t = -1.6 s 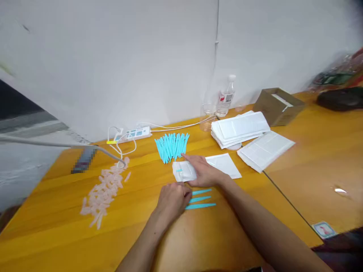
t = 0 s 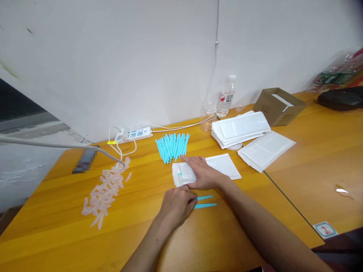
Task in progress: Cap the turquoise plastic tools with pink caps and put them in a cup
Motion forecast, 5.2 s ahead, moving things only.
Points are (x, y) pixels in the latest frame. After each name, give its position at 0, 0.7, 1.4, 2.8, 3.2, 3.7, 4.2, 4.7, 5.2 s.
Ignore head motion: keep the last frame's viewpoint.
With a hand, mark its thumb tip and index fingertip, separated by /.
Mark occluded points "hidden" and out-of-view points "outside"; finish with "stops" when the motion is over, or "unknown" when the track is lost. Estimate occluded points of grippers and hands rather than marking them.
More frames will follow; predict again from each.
white padded envelope: (208, 169) (207, 168) (206, 170) (205, 173) (207, 173) (207, 176) (200, 174) (279, 100) (255, 113)
turquoise plastic tool: (198, 199) (163, 171) hidden hidden hidden hidden hidden hidden hidden
left hand: (194, 199)/(193, 207) (160, 169)/(143, 162) (195, 211)/(203, 209) (174, 164)/(160, 154) (176, 179)/(177, 184) (177, 167)/(176, 173) (198, 169)/(196, 182) (175, 182)/(177, 177) (171, 192)/(174, 192)
right hand: (189, 186)/(181, 156) (187, 184)/(181, 155) (187, 188)/(179, 157) (190, 172)/(193, 134) (196, 197)/(190, 167) (191, 191)/(194, 162) (204, 189)/(211, 163) (270, 132)/(269, 140) unknown

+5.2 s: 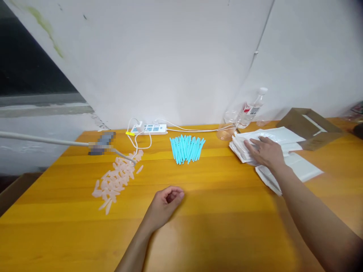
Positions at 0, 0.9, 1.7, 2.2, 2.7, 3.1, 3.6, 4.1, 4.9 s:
white padded envelope: (299, 132) (268, 138) stops
turquoise plastic tool: hidden (199, 151) (196, 181) (196, 178) (195, 179) (192, 180) (193, 182) (196, 180) (196, 180)
turquoise plastic tool: hidden hidden (203, 149) (203, 149) (203, 149) (203, 149) (203, 149) (203, 149) (215, 150)
translucent pink cap: hidden hidden (169, 182) (180, 181) (184, 184) stops
left hand: (184, 195)/(185, 195) (164, 191)/(166, 191) (170, 177)/(171, 173) (179, 182)/(176, 183) (183, 185)/(184, 185) (180, 186)/(183, 183) (179, 184)/(182, 182) (147, 171)/(147, 170) (143, 175)/(142, 175)

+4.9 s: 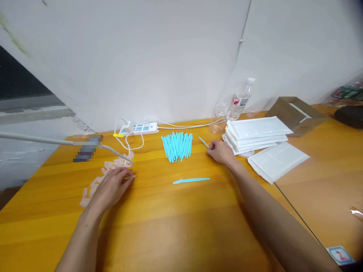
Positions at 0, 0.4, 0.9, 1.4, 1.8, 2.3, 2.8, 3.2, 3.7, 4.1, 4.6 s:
turquoise plastic tool: (206, 144) (190, 165) (183, 173) (186, 172) (183, 177) (188, 185) (185, 183) (184, 184) (189, 183) stops
turquoise plastic tool: hidden hidden hidden hidden hidden hidden hidden hidden hidden (192, 145) (200, 159)
translucent pink cap: hidden (168, 174) (170, 177) (169, 176) (177, 180) (176, 190) (176, 188) stops
left hand: (134, 177)/(133, 177) (165, 175)/(166, 173) (169, 177)/(171, 176) (169, 177)/(170, 175) (176, 181)/(177, 179) (178, 192)/(181, 189) (177, 189)/(180, 186) (175, 189)/(179, 186) (174, 186)/(177, 181) (161, 180)/(164, 178) (120, 177)/(122, 173)
right hand: (210, 151)/(210, 151) (198, 172)/(194, 172) (188, 183)/(184, 179) (189, 183)/(186, 180) (186, 188)/(183, 184) (192, 188)/(197, 191) (189, 185)/(190, 187) (190, 181)/(188, 184) (190, 159)/(189, 160) (191, 145)/(193, 149) (203, 162)/(200, 159)

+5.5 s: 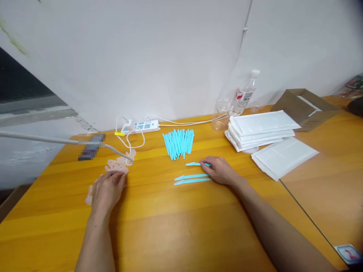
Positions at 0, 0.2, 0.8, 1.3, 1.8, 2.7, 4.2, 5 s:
turquoise plastic tool: (200, 164) (198, 166) (191, 177) (191, 185) stops
turquoise plastic tool: hidden hidden hidden hidden hidden (189, 143) (191, 175) (191, 176)
translucent pink cap: hidden (139, 167) (180, 179) (178, 188) stops
left hand: (124, 175)/(124, 175) (141, 171)/(142, 169) (178, 181)/(181, 181) (181, 190)/(184, 184) (146, 172)/(147, 171) (120, 176)/(121, 171) (164, 181)/(168, 177) (168, 181)/(171, 179)
right hand: (202, 164)/(200, 166) (201, 166)/(198, 168) (192, 178)/(189, 181) (192, 187)/(194, 186) (188, 146)/(193, 148) (189, 141)/(191, 143) (191, 174)/(192, 182) (192, 176)/(196, 185)

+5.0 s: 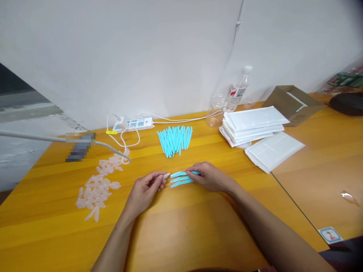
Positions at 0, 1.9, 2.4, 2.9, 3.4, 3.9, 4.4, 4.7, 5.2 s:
turquoise plastic tool: (187, 173) (188, 187) stops
turquoise plastic tool: hidden (206, 143) (190, 167) (187, 172) (187, 172) (185, 191) (193, 192) (190, 190) (190, 190)
translucent pink cap: (167, 175) (174, 190) stops
translucent pink cap: hidden hidden (149, 174) (165, 178) (166, 178) (173, 193) stops
left hand: (163, 178)/(167, 177) (121, 184)/(121, 183) (145, 176)/(146, 175) (163, 180)/(165, 180) (163, 179)/(165, 179) (178, 196)/(180, 192) (179, 197)/(176, 198) (145, 187)/(143, 186) (129, 184)/(129, 182)
right hand: (188, 173)/(192, 182) (205, 146)/(206, 147) (191, 169)/(191, 170) (186, 175)/(186, 176) (187, 174)/(186, 175) (189, 189)/(191, 193) (190, 159)/(192, 162) (182, 142)/(187, 142) (193, 145)/(193, 148)

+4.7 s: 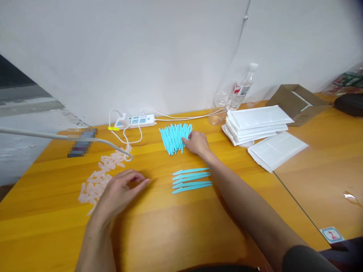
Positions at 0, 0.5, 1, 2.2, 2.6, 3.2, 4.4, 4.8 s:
turquoise plastic tool: hidden (195, 138) (187, 162) (195, 196) (193, 191) stops
turquoise plastic tool: hidden hidden hidden hidden hidden (192, 136) (191, 176) (191, 200)
translucent pink cap: hidden hidden (160, 166) (177, 198) (176, 196) (176, 197) (176, 197) hidden
translucent pink cap: hidden hidden hidden hidden hidden hidden (177, 177) (182, 205)
left hand: (147, 184)/(145, 183) (131, 180)/(131, 179) (159, 170)/(161, 164) (180, 198)/(181, 199) (172, 189)/(164, 192) (114, 172)/(114, 167) (176, 179)/(179, 178) (182, 209)/(175, 212)
right hand: (185, 139)/(189, 140) (195, 143)/(196, 146) (196, 164)/(188, 161) (204, 162)/(201, 160) (193, 144)/(196, 149) (192, 137)/(192, 139) (194, 176)/(195, 182) (200, 196)/(204, 201)

